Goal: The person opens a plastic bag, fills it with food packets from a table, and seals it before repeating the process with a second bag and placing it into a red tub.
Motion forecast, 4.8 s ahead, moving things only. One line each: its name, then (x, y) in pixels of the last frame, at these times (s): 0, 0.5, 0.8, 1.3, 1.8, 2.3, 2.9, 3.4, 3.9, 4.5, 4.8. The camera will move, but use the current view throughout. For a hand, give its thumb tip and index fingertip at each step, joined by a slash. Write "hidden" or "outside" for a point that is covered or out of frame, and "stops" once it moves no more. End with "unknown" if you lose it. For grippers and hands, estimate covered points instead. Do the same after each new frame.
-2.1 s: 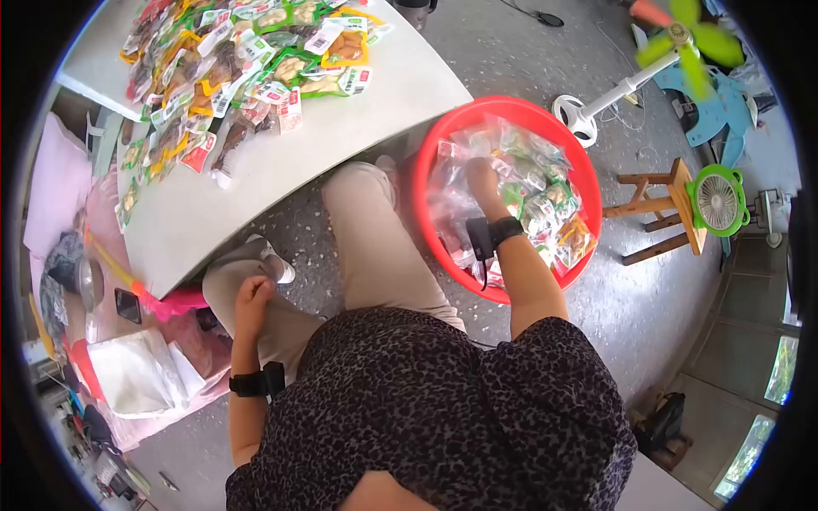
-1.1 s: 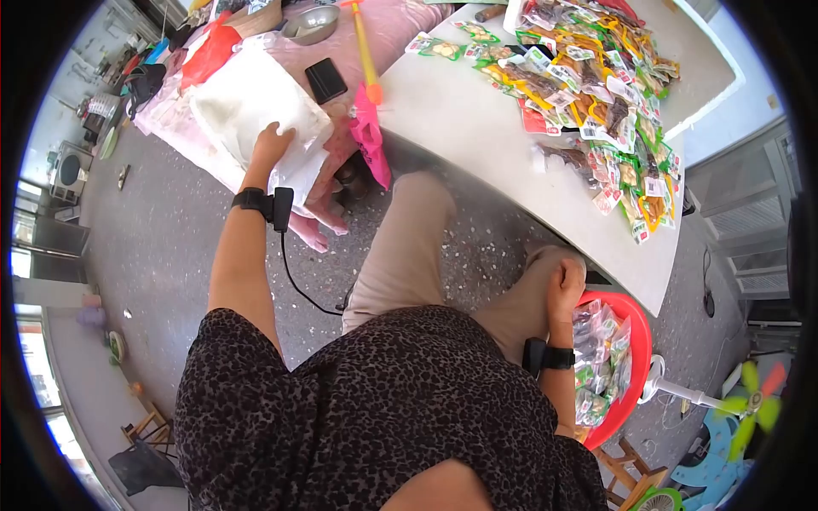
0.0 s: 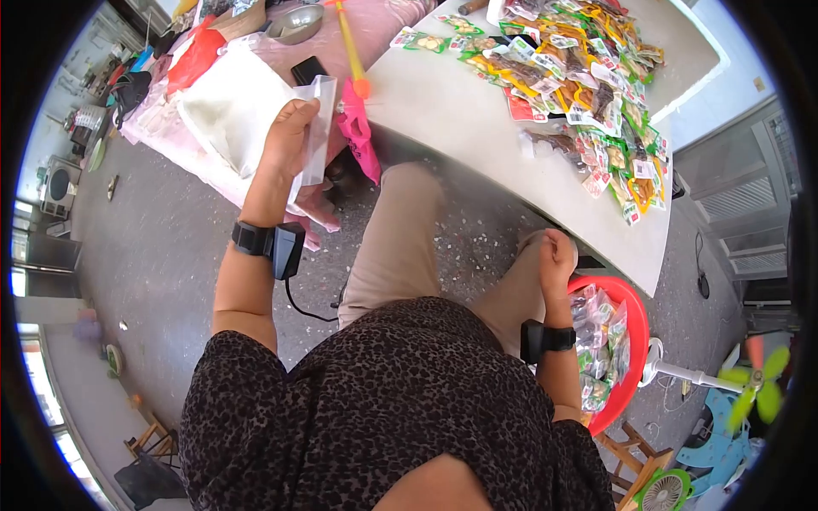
clear plastic zip bag: (304, 128) (432, 205) (442, 188) (456, 141) (452, 112) (451, 110) (449, 109) (448, 110) (445, 112) (459, 123) (458, 122)
dark meat packet with red-and-white label: (557, 144) (557, 144) (557, 144) (557, 144) (557, 144) (556, 140) (556, 134) (544, 128) (533, 175) (509, 169) (506, 167)
left hand: (316, 100)/(312, 112) (468, 191)/(471, 198) (474, 195)/(472, 193) (462, 179)/(468, 165) (477, 150)/(474, 148) (476, 150)/(473, 147) (476, 150)/(474, 146) (476, 150)/(473, 147) (479, 153)/(478, 147) (494, 159)/(493, 158) (490, 156)/(490, 152)
right hand: (545, 240)/(547, 234) (470, 205)/(469, 196) (486, 202)/(478, 202) (494, 173)/(487, 172) (547, 159)/(551, 153) (544, 147)/(547, 140) (554, 145)/(557, 142) (539, 134)/(546, 130) (547, 185)/(545, 175) (526, 164)/(524, 156) (540, 191)/(538, 187)

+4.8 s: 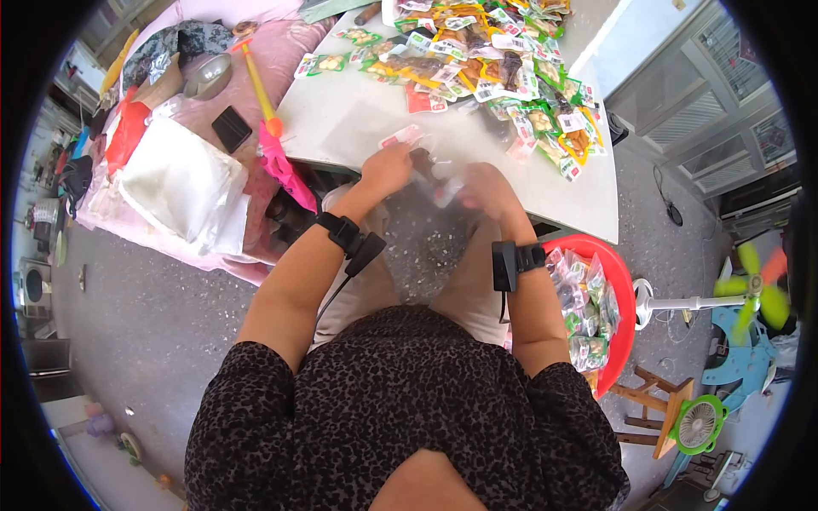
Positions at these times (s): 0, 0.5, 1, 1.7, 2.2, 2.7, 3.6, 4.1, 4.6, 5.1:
clear plastic zip bag: (364, 134) (376, 137) (374, 138) (374, 138) (374, 140) (375, 145) (378, 145) (386, 149) (380, 144) (381, 133)
dark meat packet with red-and-white label: (422, 164) (408, 142) (383, 131) (383, 130) (383, 133) (382, 133) (385, 133) (389, 136) (389, 136) (387, 124)
dark meat packet with red-and-white label: (501, 125) (501, 125) (501, 125) (501, 128) (495, 185) (464, 196) (466, 197) (402, 157) (375, 143) (375, 132)
left hand: (405, 157)/(406, 153) (419, 164)/(419, 160) (415, 164)/(414, 162) (410, 165)/(410, 164) (428, 165)/(423, 148) (452, 186)/(461, 179) (411, 177)/(406, 175) (425, 177)/(421, 176) (422, 173)/(418, 171) (417, 171)/(413, 170)
right hand: (462, 176)/(461, 172) (443, 165)/(437, 165) (434, 161)/(435, 157) (511, 155)/(512, 149) (533, 161)/(529, 153) (504, 223)/(480, 206) (485, 216)/(482, 211) (435, 166)/(429, 163) (421, 162)/(414, 157) (507, 148)/(508, 143)

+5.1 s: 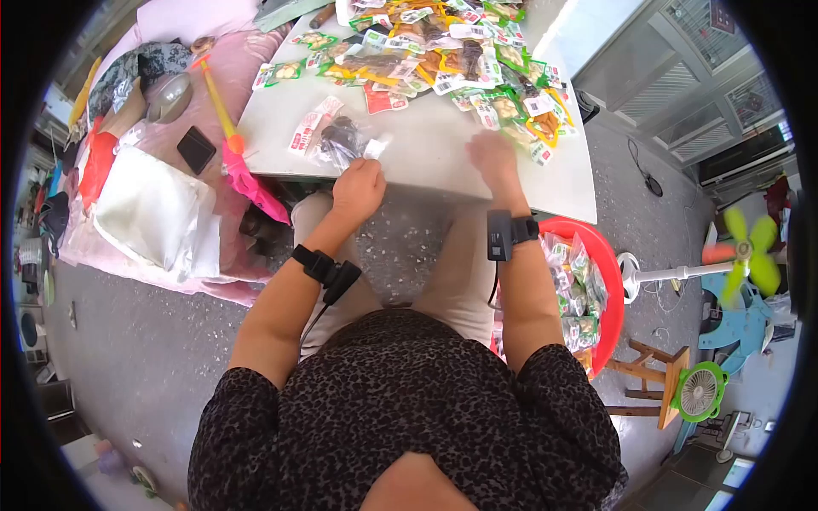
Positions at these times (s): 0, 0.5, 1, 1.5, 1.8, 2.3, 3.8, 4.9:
clear plastic zip bag: (340, 139) (342, 139) (337, 138) (336, 141) (336, 140) (332, 144) (341, 142) (347, 157)
dark meat packet with red-and-white label: (377, 63) (377, 63) (377, 63) (375, 64) (377, 72) (365, 158) (427, 176) (355, 156)
left hand: (381, 173)/(377, 173) (378, 176)/(375, 174) (376, 178)/(375, 177) (377, 182)/(376, 177) (377, 183)/(374, 177) (347, 147)/(381, 149) (373, 168)/(367, 168) (388, 193)/(384, 185)
right hand: (472, 139)/(473, 133) (483, 128)/(481, 124) (411, 97)/(410, 92) (393, 82)/(398, 74) (405, 80)/(405, 74) (411, 191)/(399, 186) (475, 189)/(470, 189) (400, 182)/(396, 185)

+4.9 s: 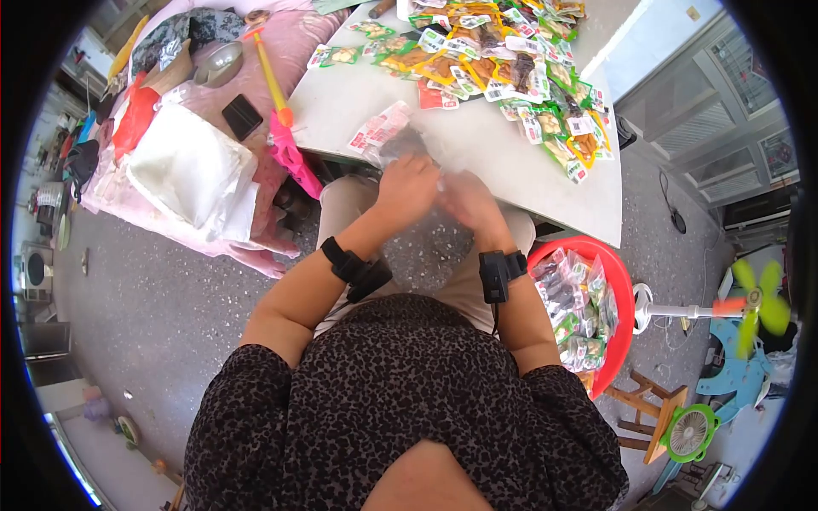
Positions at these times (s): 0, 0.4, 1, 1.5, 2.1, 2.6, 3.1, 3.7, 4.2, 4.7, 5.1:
clear plastic zip bag: (399, 146) (400, 145) (391, 143) (399, 140) (430, 208) (457, 259) (571, 270) (565, 349) (544, 335) hidden hidden
left hand: (434, 186)/(431, 177) (434, 185)/(435, 179) (424, 198)/(429, 176) (401, 162)/(406, 154) (427, 174)/(432, 171) (438, 235)/(445, 228) (409, 212)/(413, 215) (400, 218)/(403, 220) (398, 220)/(400, 221) (375, 208)/(376, 209) (218, 157)/(219, 154)
right hand: (445, 177)/(441, 179) (442, 162)/(437, 159) (448, 169)/(442, 166) (479, 159)/(481, 153) (456, 204)/(460, 184) (478, 255)/(477, 248) (595, 280)/(592, 281) (586, 356)/(587, 360) (547, 345)/(550, 346) (504, 228)/(506, 220) (469, 227)/(470, 218)

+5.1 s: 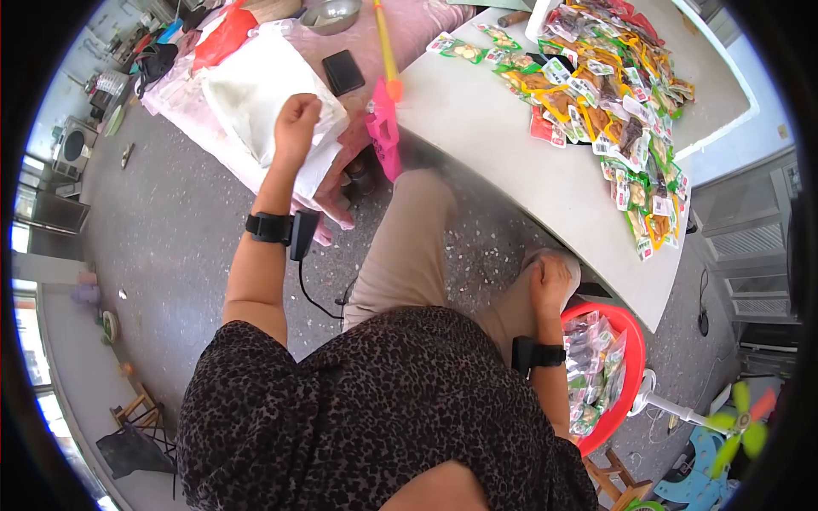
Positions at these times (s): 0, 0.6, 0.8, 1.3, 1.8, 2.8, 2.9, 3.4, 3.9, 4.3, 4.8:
clear plastic zip bag: hidden (281, 123) (280, 119) (441, 189) (456, 224) (468, 225) (469, 226) (466, 232) (474, 214) (481, 181) (485, 123)
left hand: (318, 103)/(319, 100) (283, 120)/(283, 120) (280, 110)/(279, 115) (445, 211)/(444, 207) (450, 254)/(451, 249) (495, 249)/(493, 247) (497, 246)/(495, 247) (490, 246)/(488, 250) (482, 235)/(481, 230) (474, 191)/(481, 181) (503, 168)/(504, 162)
right hand: (538, 267)/(542, 259) (540, 267)/(544, 261) (541, 268)/(544, 262) (522, 235)/(515, 232) (500, 235)/(494, 239) (506, 239)/(501, 242) (507, 239)/(501, 240) (504, 242)/(497, 246) (505, 236)/(502, 237) (514, 212)/(508, 214) (560, 173)/(559, 169)

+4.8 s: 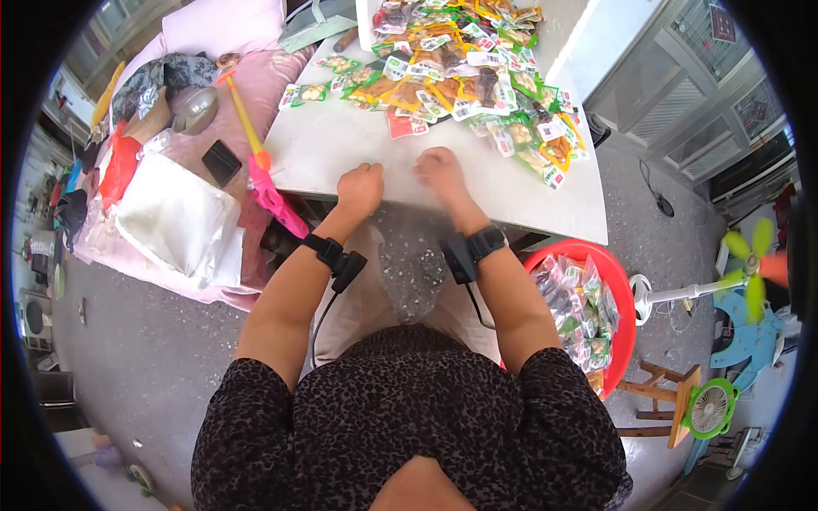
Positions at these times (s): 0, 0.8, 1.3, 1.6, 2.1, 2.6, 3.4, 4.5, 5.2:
clear plastic zip bag: (343, 151) (341, 148) (336, 150) (345, 153) (348, 158) (356, 166) (360, 154) stops
dark meat packet with white label: (487, 88) (479, 86) (507, 100) (469, 149) (435, 196) (393, 172) (369, 146) stops
left hand: (376, 180)/(375, 175) (379, 176)/(378, 176) (378, 175)/(375, 173) (388, 175)/(385, 174) (394, 174)/(389, 174) (412, 181)/(407, 181) (402, 178)/(398, 179) stops
right hand: (424, 157)/(423, 154) (479, 101)/(484, 113) (519, 116)/(524, 113) (514, 156)/(515, 154) (476, 184)/(475, 183) (425, 174)/(423, 181) (426, 172)/(422, 170) (546, 122)/(549, 126) (524, 119)/(545, 117)

